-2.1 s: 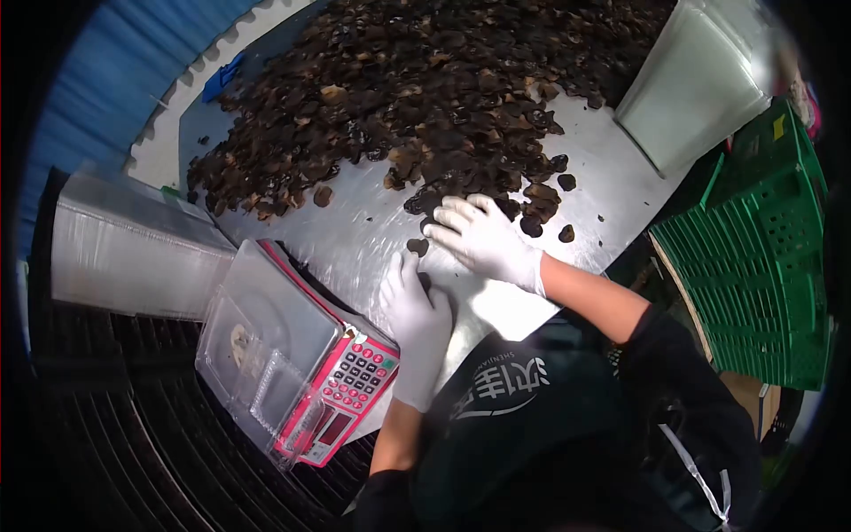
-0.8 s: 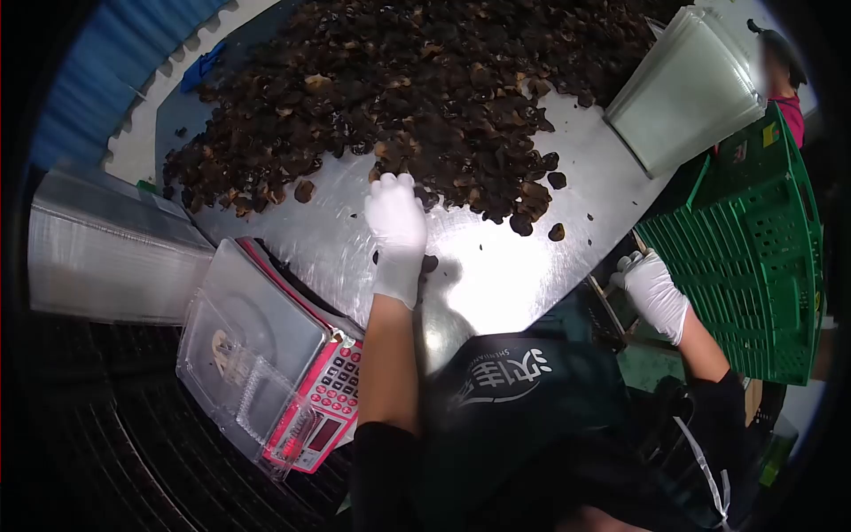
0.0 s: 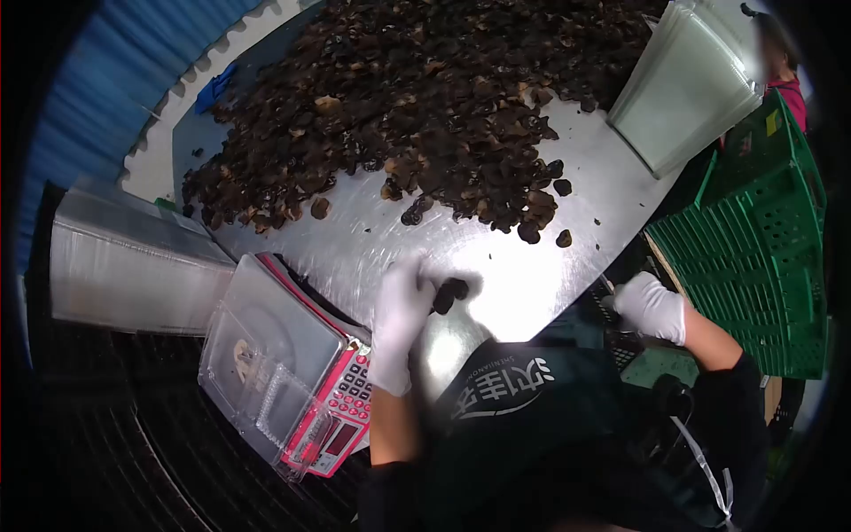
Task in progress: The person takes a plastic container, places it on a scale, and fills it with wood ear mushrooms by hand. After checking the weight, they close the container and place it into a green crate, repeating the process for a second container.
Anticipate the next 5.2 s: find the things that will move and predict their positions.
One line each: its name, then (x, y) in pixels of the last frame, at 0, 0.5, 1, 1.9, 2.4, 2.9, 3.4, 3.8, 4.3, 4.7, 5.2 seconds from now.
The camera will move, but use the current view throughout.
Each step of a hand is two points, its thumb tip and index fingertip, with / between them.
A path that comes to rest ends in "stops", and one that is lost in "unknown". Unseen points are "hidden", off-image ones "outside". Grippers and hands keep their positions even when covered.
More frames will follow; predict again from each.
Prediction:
left hand: (415, 277)/(419, 253) (417, 264)/(409, 251) (461, 285)/(452, 268) (439, 294)/(426, 270) (426, 301)/(417, 279) (530, 314)/(532, 300) (476, 332)/(475, 318) (478, 299)/(471, 269) (499, 238)/(499, 214) (452, 236)/(451, 233) (412, 249)/(413, 238)
right hand: (611, 324)/(605, 302) (465, 220)/(448, 203) (471, 219)/(457, 202) (629, 286)/(626, 277) (477, 259)/(469, 240) (610, 280)/(609, 267) (426, 281)/(422, 274) (597, 296)/(595, 286) (553, 234)/(553, 195) (555, 201)/(551, 190) (491, 260)/(485, 228)

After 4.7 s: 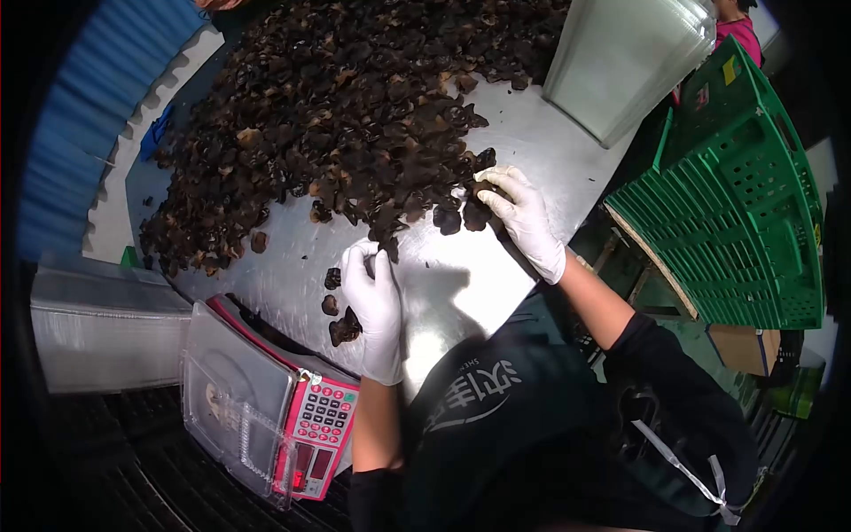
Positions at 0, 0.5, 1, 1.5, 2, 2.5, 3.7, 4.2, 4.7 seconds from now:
left hand: (380, 253)/(379, 249) (341, 273)/(342, 261) (336, 289)/(333, 276) (318, 296)/(318, 283) (376, 247)/(370, 229) (358, 263)/(352, 244) (387, 307)/(362, 283) (420, 318)/(404, 301) (465, 261)/(434, 227)
right hand: (482, 197)/(476, 185) (424, 271)/(411, 240) (410, 278)/(394, 258) (385, 297)/(373, 278) (457, 220)/(453, 214) (428, 221)/(429, 219) (528, 278)/(527, 271) (411, 279)/(387, 258) (558, 259)/(559, 243)

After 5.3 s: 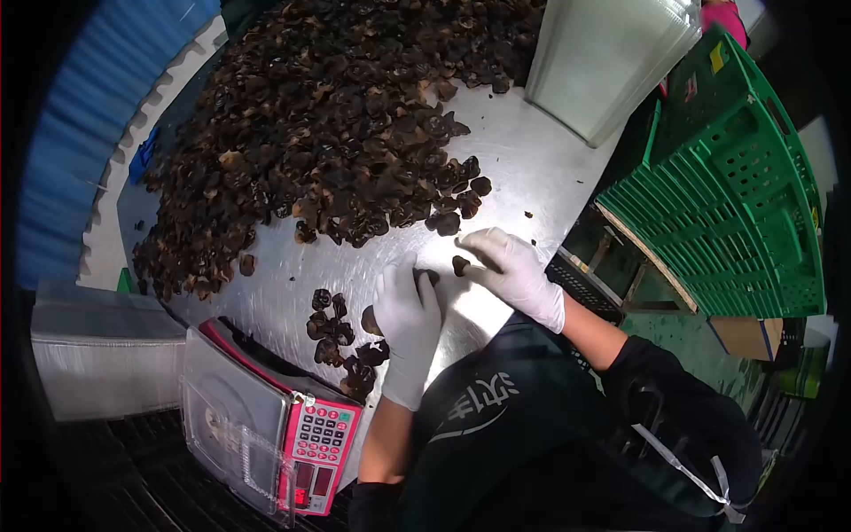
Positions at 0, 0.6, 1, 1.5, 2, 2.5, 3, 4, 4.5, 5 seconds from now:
left hand: (424, 277)/(418, 257) (438, 246)/(431, 242) (413, 273)/(401, 254) (412, 290)/(405, 279) (391, 196)/(381, 193) (386, 235)/(384, 227) (340, 289)/(342, 279) (368, 235)/(355, 233) (357, 287)/(346, 284) (352, 343)/(339, 328)
right hand: (473, 266)/(465, 240) (479, 252)/(475, 236) (456, 211)/(456, 201) (442, 299)/(434, 281) (436, 184)/(435, 174) (441, 186)/(437, 180) (443, 203)/(439, 193) (410, 221)/(413, 206) (421, 261)/(419, 253) (401, 211)/(403, 208)

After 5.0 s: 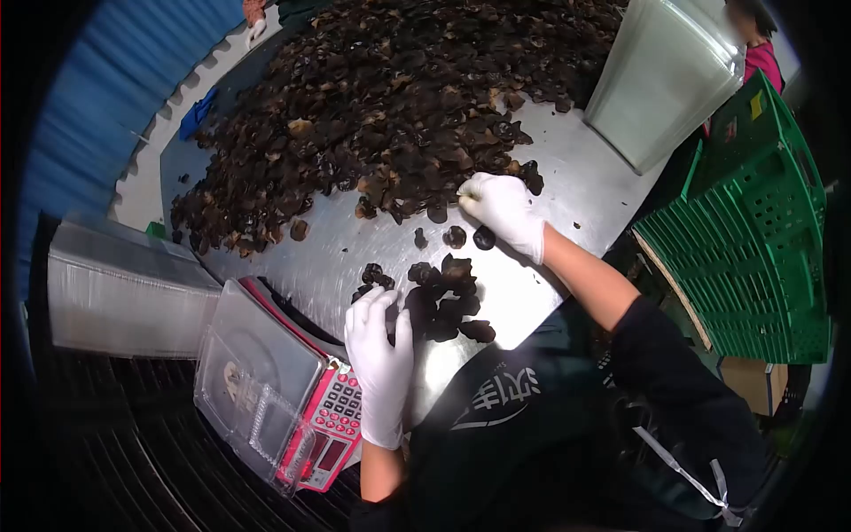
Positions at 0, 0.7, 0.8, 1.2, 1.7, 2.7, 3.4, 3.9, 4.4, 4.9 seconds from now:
clear plastic clamshell container: (254, 411) (254, 411) (254, 411) (254, 411) (254, 411) (247, 380) stops
large handful of wood ear mushrooms: (436, 299) (430, 303) (428, 302) (436, 284) (445, 271) (253, 405) stops
left hand: (404, 315)/(395, 298) (385, 345)/(351, 284) (400, 353)/(359, 283) (440, 326)/(381, 246) (446, 292)/(430, 254) (268, 443)/(216, 416) (411, 348)/(399, 333) (289, 415)/(287, 409) (270, 422)/(251, 403) (446, 346)/(432, 313)
right hand: (466, 202)/(467, 200) (488, 293)/(469, 220) (488, 315)/(458, 237) (477, 316)/(453, 226) (451, 297)/(435, 245) (260, 373)/(224, 360) (390, 279)/(383, 275) (307, 300)/(296, 304) (365, 216)/(355, 176) (485, 235)/(475, 221)

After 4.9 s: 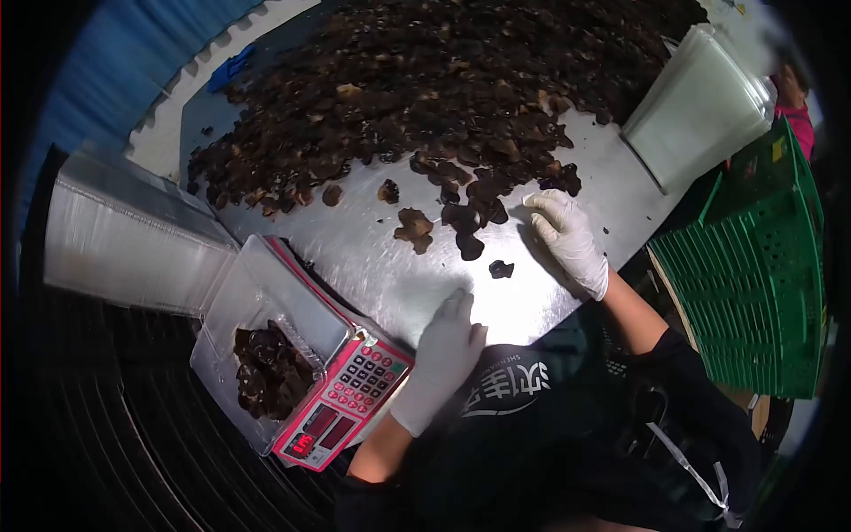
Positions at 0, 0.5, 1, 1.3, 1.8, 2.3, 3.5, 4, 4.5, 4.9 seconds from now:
small bunch of wood ear mushrooms: hidden hidden hidden hidden hidden hidden hidden hidden (471, 241) (564, 210)
left hand: (477, 329)/(467, 294) (418, 231)/(412, 225) (433, 276)/(414, 245) (252, 378)/(230, 366) (308, 366)/(297, 358) (474, 286)/(461, 261) (434, 241)/(432, 232) (559, 312)/(560, 292) (459, 268)/(453, 263) (505, 275)/(484, 245)
right hand: (531, 225)/(523, 209) (476, 250)/(464, 227) (472, 242)/(456, 213) (481, 243)/(465, 215) (519, 232)/(511, 217) (533, 263)/(526, 246) (600, 282)/(601, 276) (612, 222)/(594, 205) (476, 233)/(476, 216) (562, 198)/(547, 188)

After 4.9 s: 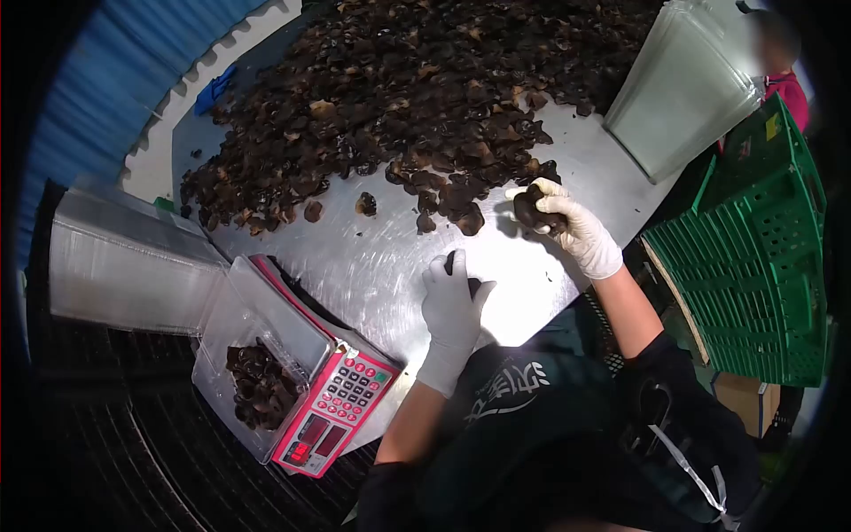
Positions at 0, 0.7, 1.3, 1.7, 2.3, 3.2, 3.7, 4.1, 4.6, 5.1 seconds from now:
small bunch of wood ear mushrooms: (537, 211) (485, 217) (513, 222) (462, 236) (233, 401) hidden hidden hidden hidden hidden
few wood ear mushroom pieces: (463, 277) (427, 225) (439, 255) (333, 348) (237, 414) hidden hidden hidden hidden hidden
left hand: (484, 281)/(460, 252) (424, 230)/(421, 216) (444, 255)/(432, 244) (338, 337)/(322, 329) (243, 418)/(216, 398) (283, 399)/(264, 377) (447, 325)/(442, 304) (459, 340)/(454, 321) (190, 401)/(180, 391) (162, 404)/(177, 378)
right hand: (534, 200)/(519, 191) (475, 225)/(477, 220) (504, 213)/(494, 211) (447, 247)/(432, 242) (256, 414)/(206, 380) (465, 219)/(462, 210) (591, 317)/(579, 304) (528, 270)/(524, 256) (375, 363)/(344, 335) (290, 385)/(295, 327)

